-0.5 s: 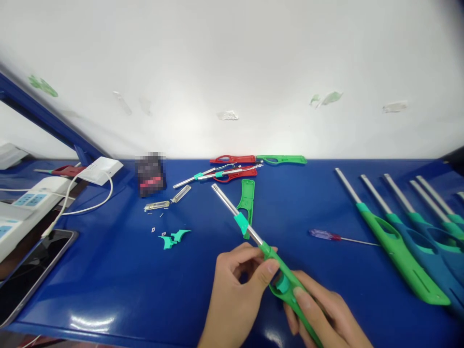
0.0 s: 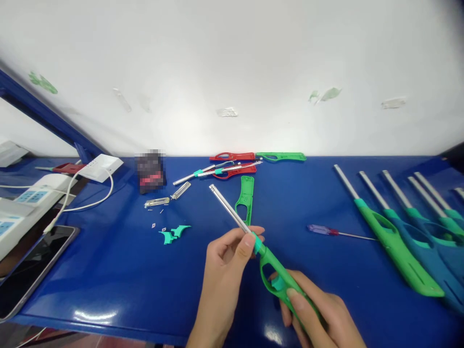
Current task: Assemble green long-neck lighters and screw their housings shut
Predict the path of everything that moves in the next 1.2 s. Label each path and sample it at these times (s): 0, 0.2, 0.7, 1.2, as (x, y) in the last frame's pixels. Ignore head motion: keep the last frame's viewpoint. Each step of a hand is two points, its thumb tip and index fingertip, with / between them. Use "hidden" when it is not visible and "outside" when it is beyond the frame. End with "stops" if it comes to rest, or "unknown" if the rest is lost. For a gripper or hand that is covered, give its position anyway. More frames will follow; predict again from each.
left hand: (254, 232)/(259, 234) (257, 233)/(263, 235) (262, 239)/(254, 231) (256, 243)/(251, 224)

